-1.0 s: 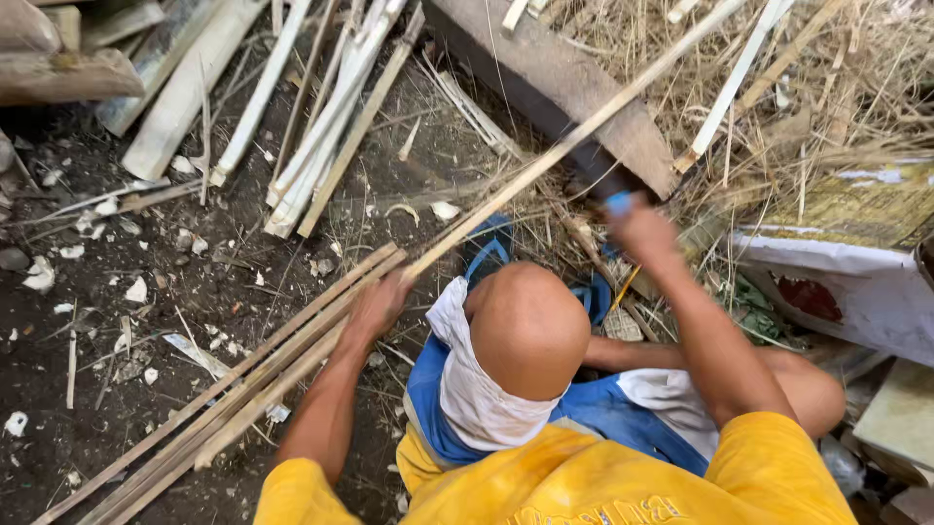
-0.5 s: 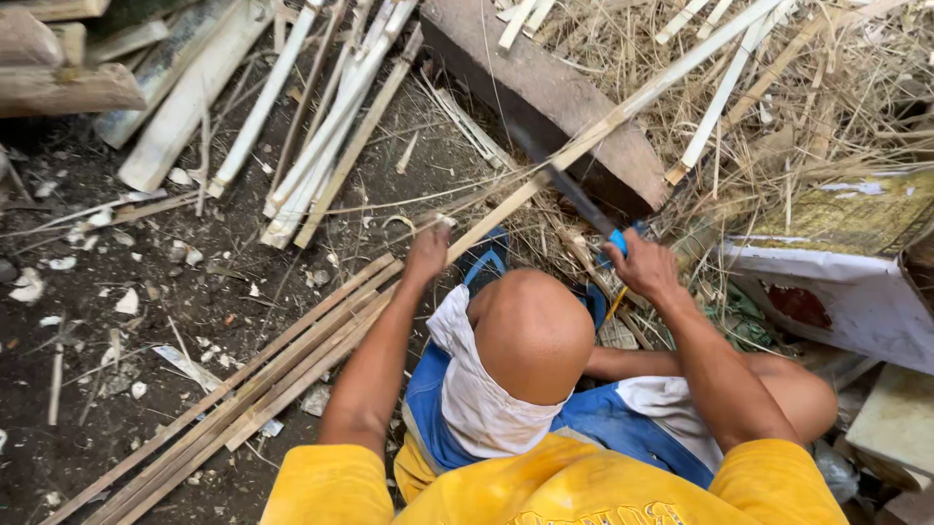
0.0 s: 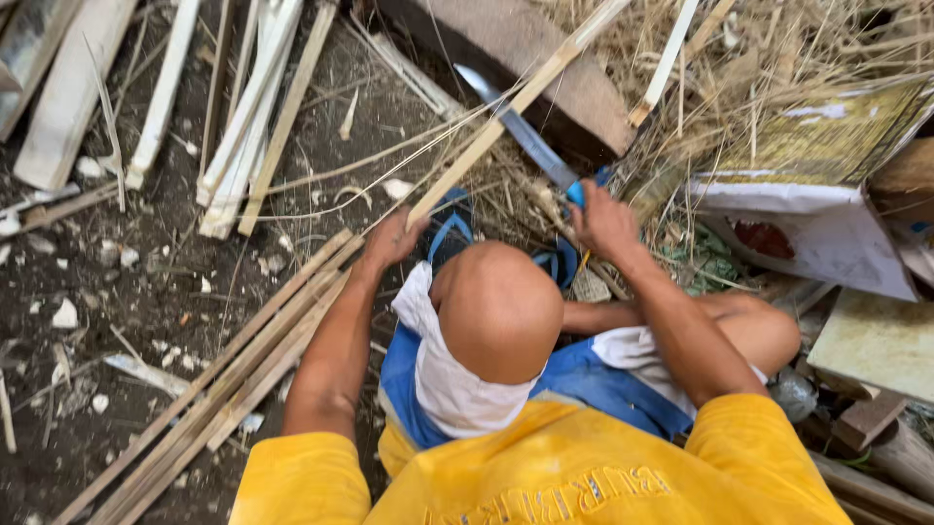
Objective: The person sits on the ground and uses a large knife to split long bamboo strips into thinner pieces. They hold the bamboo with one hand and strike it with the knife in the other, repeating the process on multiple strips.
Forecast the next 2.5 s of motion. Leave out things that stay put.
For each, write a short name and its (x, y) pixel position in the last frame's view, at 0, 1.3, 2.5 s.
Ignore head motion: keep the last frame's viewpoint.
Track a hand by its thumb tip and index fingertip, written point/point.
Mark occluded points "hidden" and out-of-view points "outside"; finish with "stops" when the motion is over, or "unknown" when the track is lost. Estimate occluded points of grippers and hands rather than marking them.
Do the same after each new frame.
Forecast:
large knife with blue handle: (531, 143) (529, 89) (437, 172)
long bamboo strip: (518, 105) (547, 83) (527, 76)
left hand: (426, 220)/(413, 214) (451, 198)/(448, 176) (435, 223)/(434, 242)
right hand: (569, 205)/(584, 186) (546, 157)/(566, 162) (496, 201)/(516, 189)

